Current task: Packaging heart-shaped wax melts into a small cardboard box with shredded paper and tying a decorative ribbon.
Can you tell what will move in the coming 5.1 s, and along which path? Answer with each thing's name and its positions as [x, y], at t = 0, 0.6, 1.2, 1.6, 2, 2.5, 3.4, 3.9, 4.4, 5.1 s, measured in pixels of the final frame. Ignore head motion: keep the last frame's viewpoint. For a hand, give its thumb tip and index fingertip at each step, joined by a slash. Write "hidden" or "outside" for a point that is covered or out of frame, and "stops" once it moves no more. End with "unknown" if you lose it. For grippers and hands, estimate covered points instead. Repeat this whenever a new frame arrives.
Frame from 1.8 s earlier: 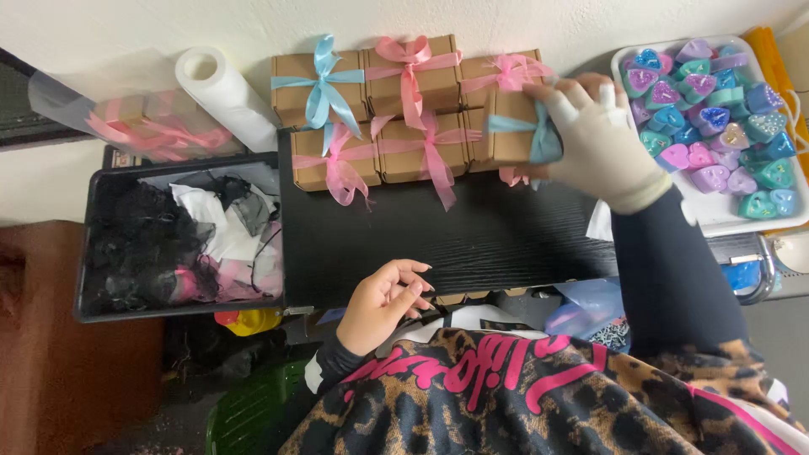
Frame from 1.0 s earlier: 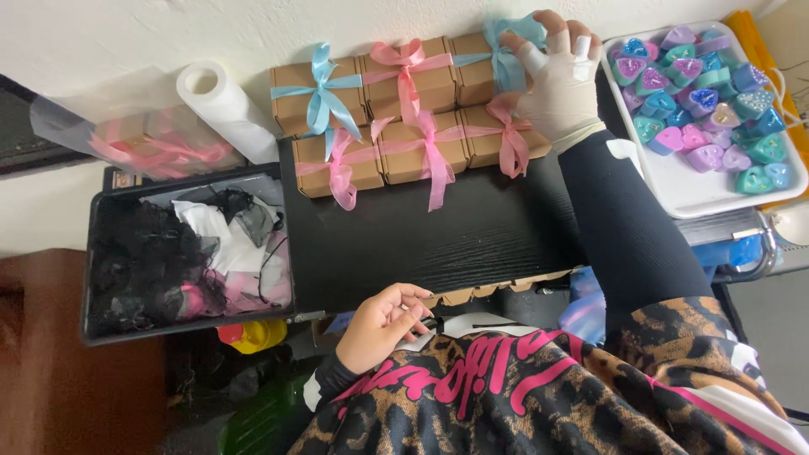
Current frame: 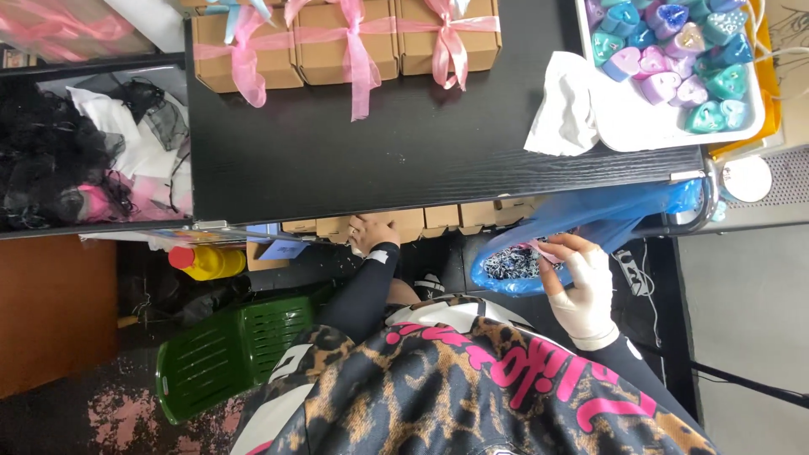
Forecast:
small plain cardboard box with hinged lid: [386, 226] [446, 249] [485, 272] [479, 240] [452, 158] [475, 150] stops
clump of black and white shredded paper: hidden hidden hidden hidden hidden hidden hidden [498, 251] [515, 247] [515, 247]
blue plastic bag of paper shreds: [531, 253] [531, 253] [531, 253] [531, 253] [531, 253] [580, 271] [554, 254] [552, 246] [563, 248] [561, 249]
left hand: [394, 222]/[355, 213] [409, 236]/[421, 234] [440, 262]/[446, 239] [443, 250]/[487, 239] [415, 162]/[416, 110] [453, 222]/[456, 218] [475, 251]/[478, 245] [471, 252]/[480, 245] [471, 245]/[483, 232] [469, 239]/[477, 228]
right hand: [542, 260]/[543, 244] [494, 270]/[489, 235] [554, 246]/[551, 246] [541, 188]/[546, 174] [566, 237]/[635, 248] [502, 264]/[500, 264] [483, 264]/[477, 245] [508, 250]/[505, 247] [544, 244]/[545, 232] [530, 262]/[550, 232]

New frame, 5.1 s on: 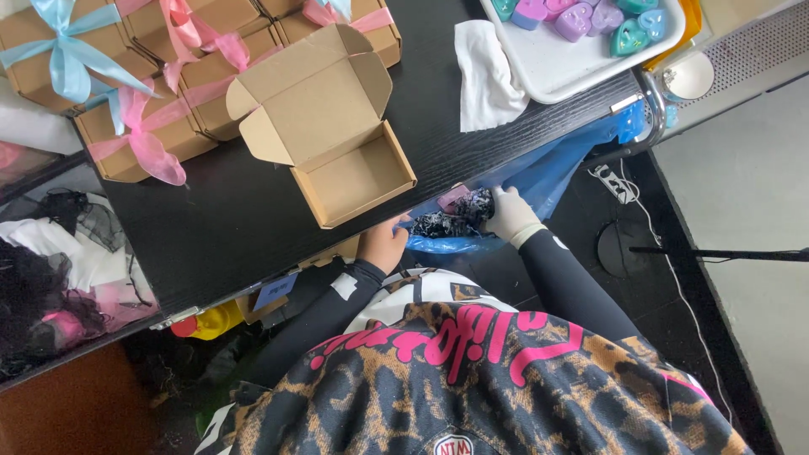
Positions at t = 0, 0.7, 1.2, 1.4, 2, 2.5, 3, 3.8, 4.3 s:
clump of black and white shredded paper: [463, 212] [452, 211] [455, 205] [469, 197] [453, 211] [471, 195] [499, 185] [506, 221] [466, 236]
blue plastic bag of paper shreds: [480, 212] [480, 205] [481, 202] [476, 208] [481, 197] [474, 201] [475, 199] [488, 205] [504, 201]
left hand: [402, 228]/[407, 213] [425, 238]/[417, 204] [417, 234]/[412, 227] [417, 234]/[411, 225] [412, 226]/[408, 220] [416, 230]/[411, 226] [415, 234]/[410, 229] [433, 234]/[434, 215] [436, 219]/[447, 216]
right hand: [481, 223]/[492, 184] [463, 205]/[455, 189] [468, 189]/[458, 183] [500, 176]/[487, 169] [455, 224]/[455, 197] [477, 191]/[479, 180] [515, 161]/[491, 157] [523, 225]/[503, 201] [466, 255]/[465, 231]

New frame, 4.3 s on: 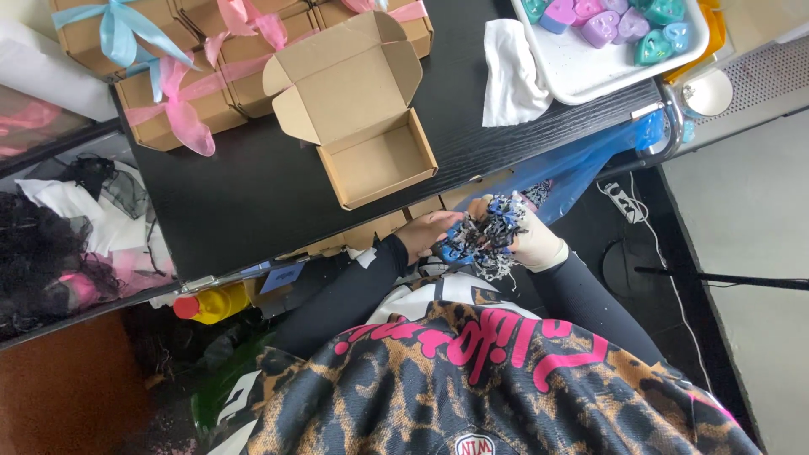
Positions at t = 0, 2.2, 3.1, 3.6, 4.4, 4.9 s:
clump of black and white shredded paper: [484, 235] [401, 239] [365, 214] [346, 168] [365, 160] [375, 179]
left hand: [454, 218]/[463, 217] [366, 188]/[401, 163] [319, 174]/[372, 138] [348, 143]/[348, 150] [378, 219]/[361, 189] [364, 237]/[353, 204]
right hand: [488, 250]/[487, 228] [409, 185]/[396, 146] [372, 231]/[346, 189] [403, 223]/[409, 161] [397, 226]/[385, 168] [416, 234]/[408, 177]

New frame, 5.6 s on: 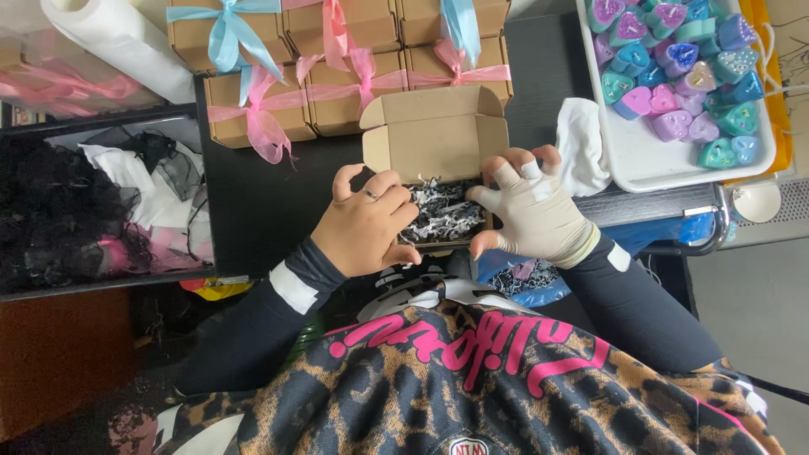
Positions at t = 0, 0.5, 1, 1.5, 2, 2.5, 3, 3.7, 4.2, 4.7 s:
clump of black and white shredded paper: [442, 212] [445, 216] [444, 222] [447, 214] [447, 208] [455, 201] [453, 205] [443, 212] [440, 195] [456, 187]
left hand: [428, 258]/[413, 211] [433, 256]/[417, 209] [435, 260]/[428, 215] [427, 254]/[419, 213] [438, 257]/[425, 240] [458, 251]/[450, 224] [450, 245]/[456, 222] [443, 244]/[427, 200] [435, 243]/[420, 199] [438, 245]/[415, 230]
right hand: [466, 256]/[473, 190] [453, 260]/[455, 199] [448, 263]/[447, 201] [470, 263]/[469, 204] [469, 246]/[482, 228] [473, 245]/[488, 224] [460, 254]/[466, 202] [448, 259]/[457, 202] [419, 263]/[419, 232] [507, 204]/[514, 193]

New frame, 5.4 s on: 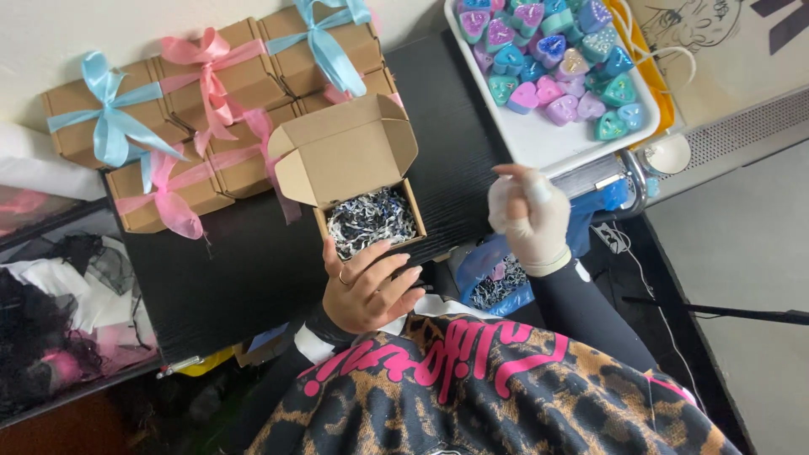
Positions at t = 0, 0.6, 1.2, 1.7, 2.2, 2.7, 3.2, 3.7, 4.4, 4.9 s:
white wiping cloth: [503, 205] hidden hidden [445, 221] [406, 233] [382, 253] [411, 266] [395, 309] [424, 322] [511, 218]
lilac heart-shaped wax melt: [561, 110] [555, 117] [555, 138] [409, 268] [400, 285] [392, 279] [368, 268] [393, 285] [385, 295] [290, 266]
left hand: [421, 287]/[411, 271] [414, 276]/[404, 259] [409, 275]/[404, 261] [410, 278]/[413, 238] [398, 299]/[388, 236] [397, 293]/[373, 225] [385, 289]/[373, 244] [415, 298]/[397, 265] [406, 318]/[393, 267] [314, 273]/[290, 246]
right hand: [511, 184]/[504, 165] [537, 136]/[570, 109] [533, 149]/[560, 120] [420, 288]/[401, 249] [426, 231]/[426, 215] [407, 278]/[402, 262] [428, 284]/[428, 277] [425, 275]/[390, 239] [410, 287]/[390, 278] [503, 178]/[504, 179]

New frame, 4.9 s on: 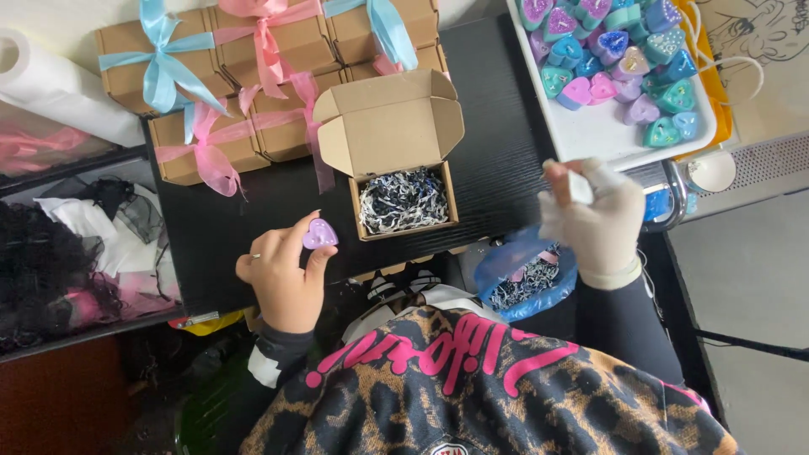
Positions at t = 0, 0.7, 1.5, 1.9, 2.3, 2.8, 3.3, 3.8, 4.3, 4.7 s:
white wiping cloth: [556, 212] [524, 246] [478, 294] [471, 271] [449, 241] [457, 252] [451, 283] [426, 283] [449, 299] [458, 265]
blue heart-shaped wax melt: hidden hidden [429, 286] [437, 297] [425, 258] [418, 252] [402, 240] [427, 248] [429, 260] [401, 259]
left hand: [338, 244]/[317, 215] [349, 248]/[306, 204] [390, 281]/[409, 246] [418, 301]/[441, 261] [413, 272]/[405, 222] [416, 270]/[411, 221] [407, 260]/[391, 229] [432, 269]/[420, 233] [437, 293]/[431, 238] [424, 277]/[401, 233]
right hand: [546, 171]/[546, 173] [542, 64]/[589, 60] [450, 298]/[427, 257] [461, 314]/[437, 229] [442, 266]/[448, 199] [461, 245]/[451, 231] [446, 267]/[430, 260] [455, 245]/[415, 214] [455, 257]/[409, 243] [464, 263]/[444, 205]

